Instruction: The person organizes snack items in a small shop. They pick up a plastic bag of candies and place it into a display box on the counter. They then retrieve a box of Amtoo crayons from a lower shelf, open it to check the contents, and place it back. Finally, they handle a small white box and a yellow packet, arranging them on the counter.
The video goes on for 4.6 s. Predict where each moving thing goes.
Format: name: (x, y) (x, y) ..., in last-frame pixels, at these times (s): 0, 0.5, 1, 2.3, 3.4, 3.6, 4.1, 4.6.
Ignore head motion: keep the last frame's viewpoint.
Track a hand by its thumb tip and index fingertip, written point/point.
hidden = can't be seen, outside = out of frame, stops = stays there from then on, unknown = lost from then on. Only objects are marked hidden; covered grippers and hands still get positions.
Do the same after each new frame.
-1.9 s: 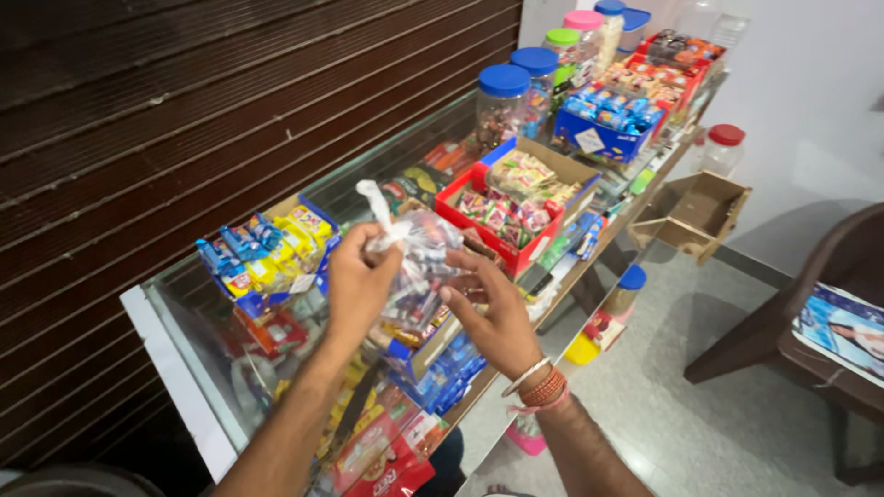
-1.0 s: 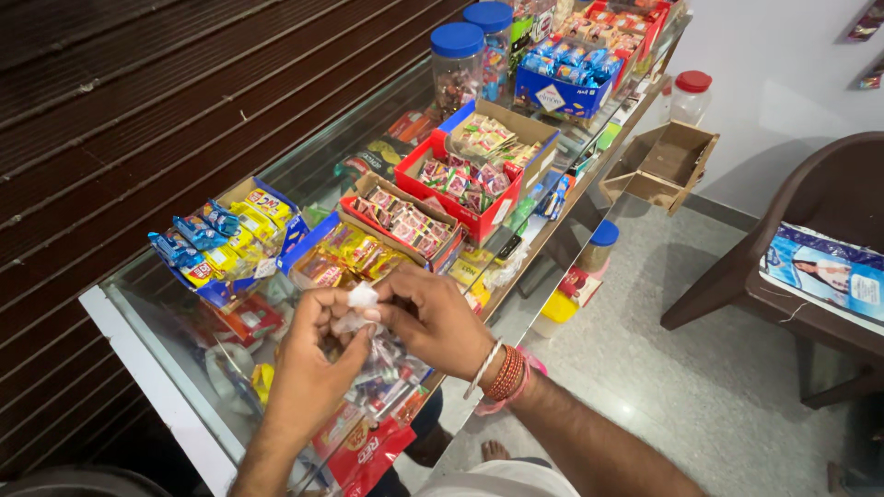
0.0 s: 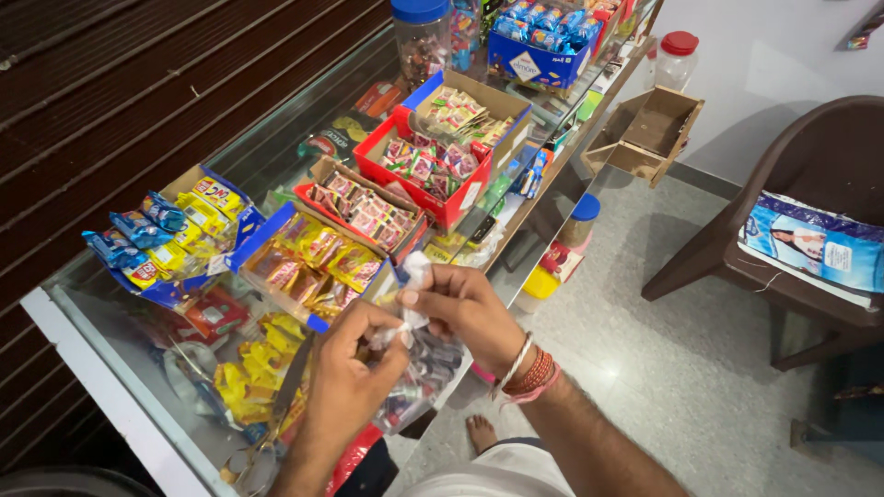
clear plastic bag of candies: (418, 366) (488, 315) (577, 330) (719, 165) (623, 111) (623, 117) (628, 124) (618, 147)
left hand: (401, 340)/(392, 328) (472, 302)/(463, 280) (549, 298)/(539, 282) (703, 149)/(695, 129) (605, 96)/(604, 118) (602, 100)/(603, 121) (606, 107)/(607, 126) (596, 128)/(598, 147)
right hand: (408, 297)/(406, 302) (482, 278)/(485, 282) (557, 279)/(552, 272) (715, 146)/(704, 120) (564, 92)/(566, 91) (567, 86)/(569, 84) (550, 115)/(550, 116) (544, 124)/(541, 125)

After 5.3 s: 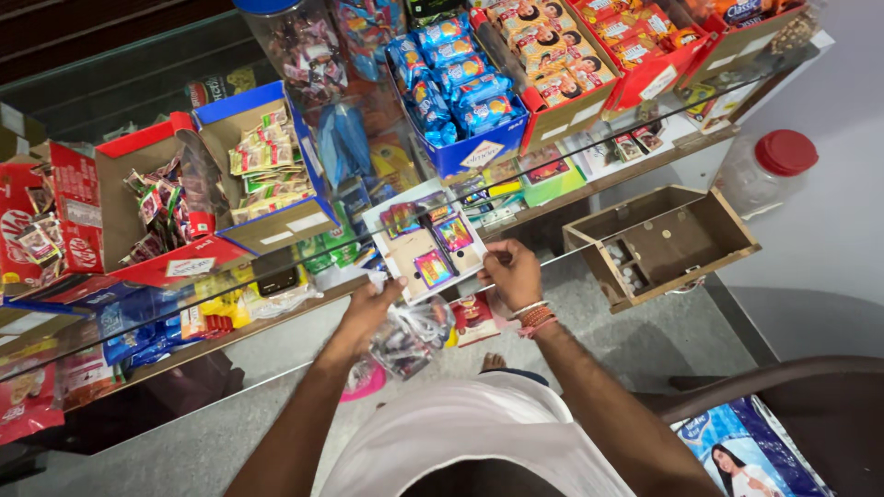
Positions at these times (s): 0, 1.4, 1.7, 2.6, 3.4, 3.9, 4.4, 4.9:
clear plastic bag of candies: (409, 340) (436, 347) (436, 347) (432, 349) (383, 379) (381, 374) (389, 371) (398, 371)
shallow white square tray: (425, 243) (458, 258) (455, 260) (446, 257) (390, 288) (387, 287) (398, 284) (407, 284)
bunch of small multicolored packets: (431, 237) (454, 243) (451, 249) (445, 246) (370, 271) stops
left hand: (401, 281)/(409, 283) (433, 298)/(436, 302) (431, 300)/(434, 305) (423, 300)/(428, 303) (369, 333)/(373, 339) (367, 331)/(370, 340) (379, 328)/(384, 332) (386, 326)/(391, 329)
right hand: (486, 254)/(486, 249) (449, 286)/(463, 266) (456, 280)/(462, 263) (446, 272)/(456, 269) (417, 217)/(420, 209) (413, 207)/(415, 199) (464, 250)/(464, 250) (451, 233)/(451, 234)

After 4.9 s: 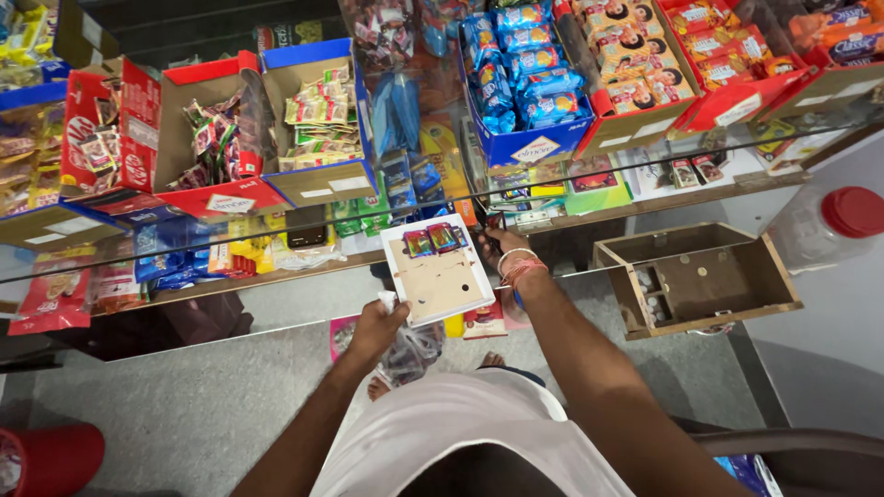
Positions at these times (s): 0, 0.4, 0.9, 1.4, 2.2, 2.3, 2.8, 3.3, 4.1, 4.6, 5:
bunch of small multicolored packets: (434, 240) (434, 240) (434, 240) (434, 240) (434, 240) (434, 240) (434, 240) (434, 240) (435, 257) (441, 256) (434, 259)
left hand: (407, 306)/(411, 310) (400, 306)/(403, 312) (404, 307)/(407, 310) (407, 308)/(409, 311) (407, 312)/(410, 315) (407, 312)/(410, 315) (402, 313)/(405, 316) (406, 307)/(409, 311) (425, 299)/(429, 299) stops
right hand: (488, 229)/(487, 229) (509, 228)/(493, 233) (503, 232)/(495, 238) (490, 235)/(492, 242) (492, 246)/(495, 258) (489, 239)/(490, 248) (489, 250)/(491, 256) (463, 233)/(464, 235) (466, 238)/(479, 229) (454, 232)/(458, 219) (461, 233)/(461, 222)

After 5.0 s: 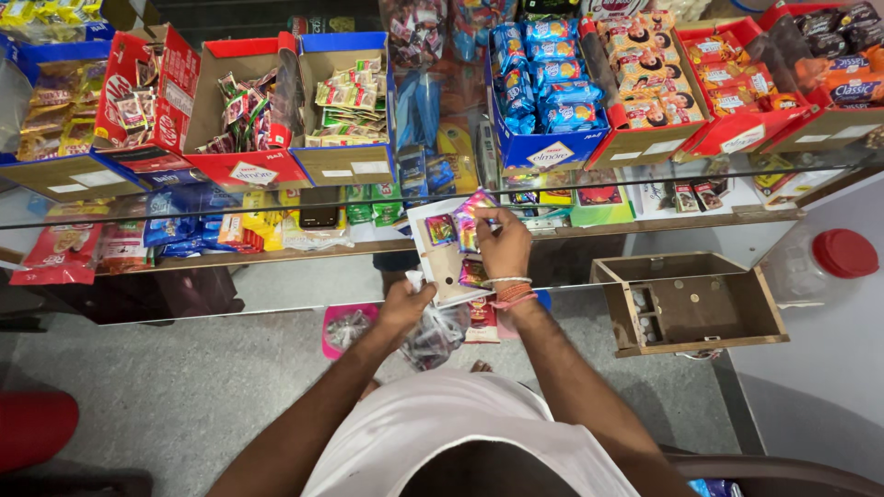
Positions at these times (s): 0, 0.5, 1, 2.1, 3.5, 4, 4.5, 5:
clear plastic bag of candies: (432, 335) (436, 334) (439, 334) (441, 329) (412, 328) (314, 358) (120, 424) (179, 401)
shallow white square tray: (456, 248) (475, 249) (477, 250) (480, 253) (440, 246) (319, 272) (183, 304) (182, 328)
bunch of small multicolored packets: (464, 229) (450, 239) (453, 239) (537, 228) hidden hidden hidden hidden
left hand: (435, 286)/(441, 288) (444, 286)/(445, 293) (448, 284)/(449, 289) (450, 282)/(455, 284) (409, 283)/(410, 294) (296, 315)/(306, 321) (60, 401)/(94, 401) (101, 381)/(138, 380)
right hand: (478, 224)/(479, 213) (450, 236)/(462, 219) (450, 232)/(463, 216) (533, 227)/(531, 225) (492, 273)/(477, 243) (349, 308)/(332, 294) (217, 301)/(222, 297) (230, 333)/(228, 318)

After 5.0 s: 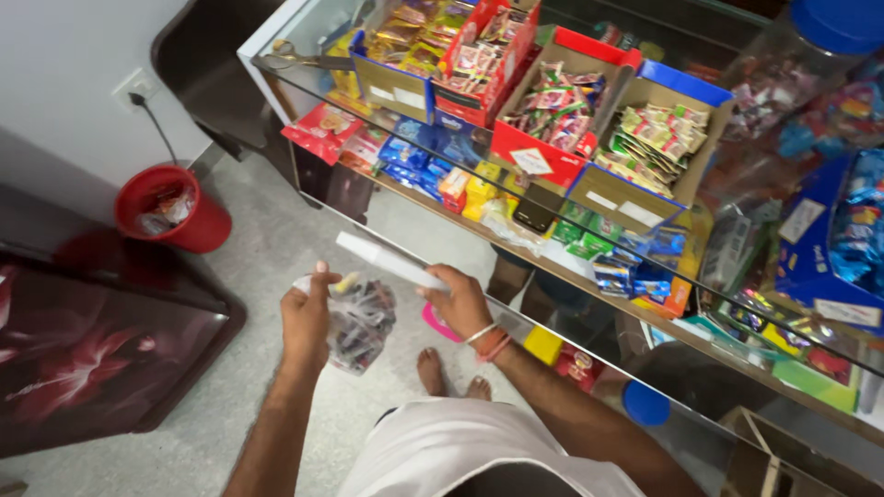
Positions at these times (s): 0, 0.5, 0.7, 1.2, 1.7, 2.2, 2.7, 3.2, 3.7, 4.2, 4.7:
clear plastic bag of candies: (358, 322) (380, 336) (339, 310) (218, 241) (198, 167) (175, 88) (165, 18) outside outside outside outside
shallow white square tray: (391, 262) (425, 255) (385, 236) (274, 172) (246, 110) (240, 48) outside outside outside outside outside
black smartphone: (536, 210) (536, 210) (536, 210) (536, 210) (508, 208) (479, 206) (448, 204) (419, 200) (437, 215) (341, 156) outside
crumpled clear plastic pouch: (514, 232) (514, 232) (514, 232) (493, 215) hidden hidden hidden hidden hidden hidden hidden
left hand: (322, 270)/(340, 283) (374, 266)/(385, 279) (333, 247)/(342, 262) (206, 176)/(221, 186) (172, 103)/(190, 117) (151, 16)/(174, 34) outside outside outside outside outside
right hand: (421, 292)/(426, 277) (444, 303)/(437, 297) (389, 290)/(385, 274) (457, 204)/(489, 197) (508, 198)/(554, 206) (502, 201)/(535, 214) (423, 202)/(453, 223) (395, 198)/(426, 221) (415, 205)/(430, 243) (332, 149)/(341, 183) outside

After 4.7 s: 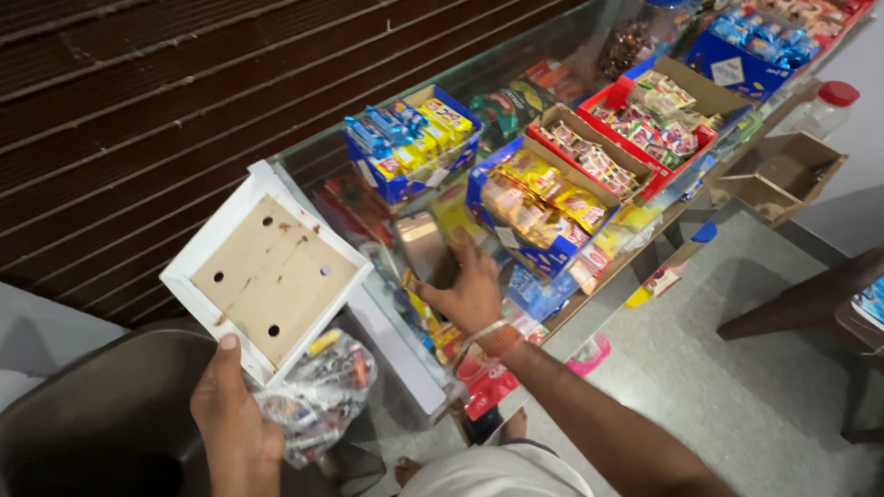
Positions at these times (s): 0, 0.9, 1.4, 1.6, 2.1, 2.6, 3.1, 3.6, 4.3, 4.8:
clear plastic bag of candies: (318, 396) (286, 424) (269, 388) (272, 381) (289, 358) (289, 298) (311, 231) (336, 242) (455, 326) hidden
shallow white square tray: (267, 276) (240, 366) (255, 309) (261, 299) (366, 269) (422, 271) (414, 274) (414, 274) (414, 274) hidden
black smartphone: (427, 250) (314, 167) (309, 164) (315, 158) (313, 172) (313, 172) (313, 172) (313, 172) hidden hidden
left hand: (230, 340)/(248, 328) (185, 423)/(198, 417) (196, 365)/(215, 361) (199, 351)/(220, 344) (292, 281)/(301, 294) (258, 226)/(259, 228) (262, 160)/(261, 162) (317, 248)/(303, 233) (474, 363)/(463, 351) outside
right hand: (416, 288)/(452, 238) (298, 193)/(337, 164) (302, 201)/(313, 169) (312, 195)/(317, 167) (399, 267)/(396, 266) (444, 287)/(471, 261) (460, 336)/(480, 308) (521, 416)/(530, 400) outside outside

